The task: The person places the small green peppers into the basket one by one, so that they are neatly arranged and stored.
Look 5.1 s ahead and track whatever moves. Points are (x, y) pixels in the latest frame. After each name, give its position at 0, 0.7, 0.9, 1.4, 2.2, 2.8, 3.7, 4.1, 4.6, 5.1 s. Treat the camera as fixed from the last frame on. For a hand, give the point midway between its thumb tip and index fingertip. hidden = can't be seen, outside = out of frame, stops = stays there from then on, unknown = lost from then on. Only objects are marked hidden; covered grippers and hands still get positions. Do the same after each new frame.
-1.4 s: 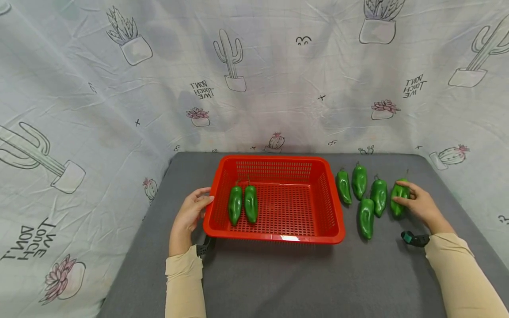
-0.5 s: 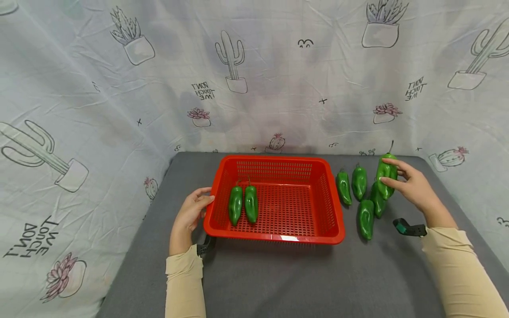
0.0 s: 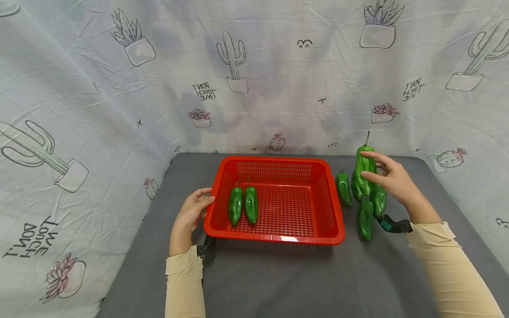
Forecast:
light green pepper: (365, 170) (328, 172) (314, 176) (284, 180) (269, 192) (267, 199) (263, 203) stops
right hand: (362, 163) (322, 166) (306, 169) (275, 175) (260, 188) (256, 196) stops

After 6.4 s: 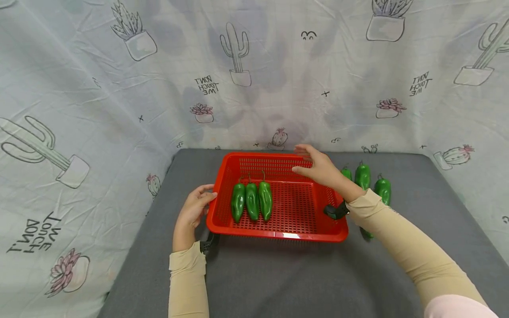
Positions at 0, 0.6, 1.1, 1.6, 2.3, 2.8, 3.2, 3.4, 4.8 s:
green pepper: (383, 193) (383, 193) (383, 193) (383, 193) (382, 197) (382, 197) (382, 198) (385, 195) (364, 170)
right hand: (292, 157) (332, 156) (375, 168) (383, 184) (379, 187) (376, 189) (378, 188) (382, 186) (360, 162)

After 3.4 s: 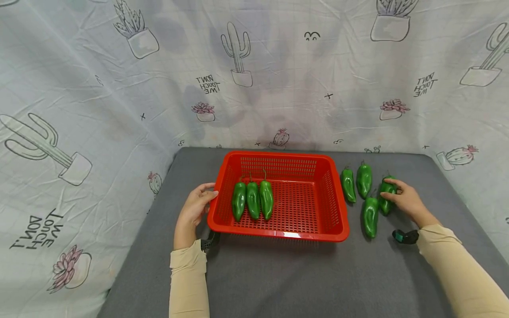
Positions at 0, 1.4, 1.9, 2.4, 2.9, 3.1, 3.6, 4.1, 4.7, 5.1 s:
green pepper: (387, 195) (366, 169) (347, 166) (324, 165) (308, 168) (299, 174) (286, 182) (282, 187) (280, 198) (279, 199)
right hand: (383, 186) (362, 162) (344, 159) (320, 158) (302, 161) (293, 166) (280, 176) (274, 182) (270, 193) (270, 195)

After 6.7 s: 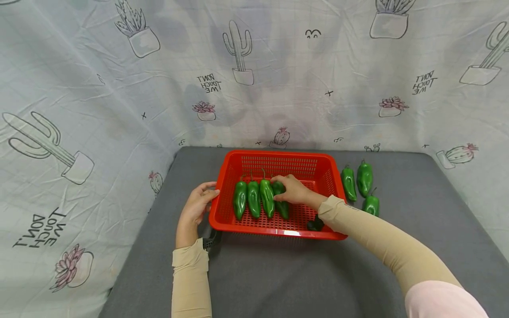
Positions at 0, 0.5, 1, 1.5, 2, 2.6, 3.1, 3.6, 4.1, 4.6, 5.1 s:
green pepper: (371, 208) (371, 208) (371, 208) (371, 208) (371, 208) (371, 208) (374, 208) (375, 207) (375, 207) (378, 202) (374, 191)
right hand: (269, 190) (271, 180) (283, 167) (317, 154) (360, 172) (371, 202) (365, 208) (363, 209) (366, 207) (371, 201) (368, 190)

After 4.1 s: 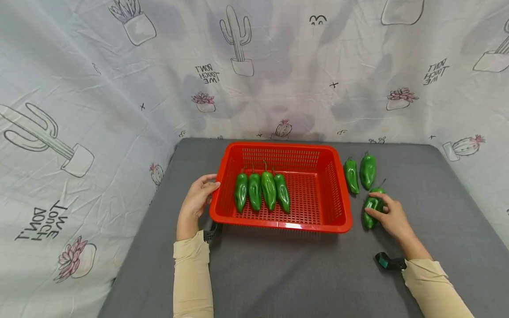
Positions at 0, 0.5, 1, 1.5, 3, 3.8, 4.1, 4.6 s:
green pepper: (373, 208) (376, 202) (373, 193) (365, 180) (317, 165) (297, 172) (293, 176) (293, 182)
right hand: (368, 202) (373, 196) (370, 185) (361, 172) (311, 157) (290, 167) (286, 172) (285, 179)

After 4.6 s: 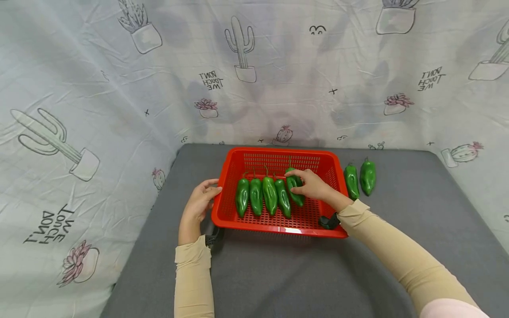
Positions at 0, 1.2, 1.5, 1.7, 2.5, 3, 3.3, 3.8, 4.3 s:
green pepper: (295, 186) (294, 195) stops
right hand: (286, 183) (287, 193) (288, 193) (287, 193) (289, 182) (298, 172) (310, 160) (353, 145) (372, 162)

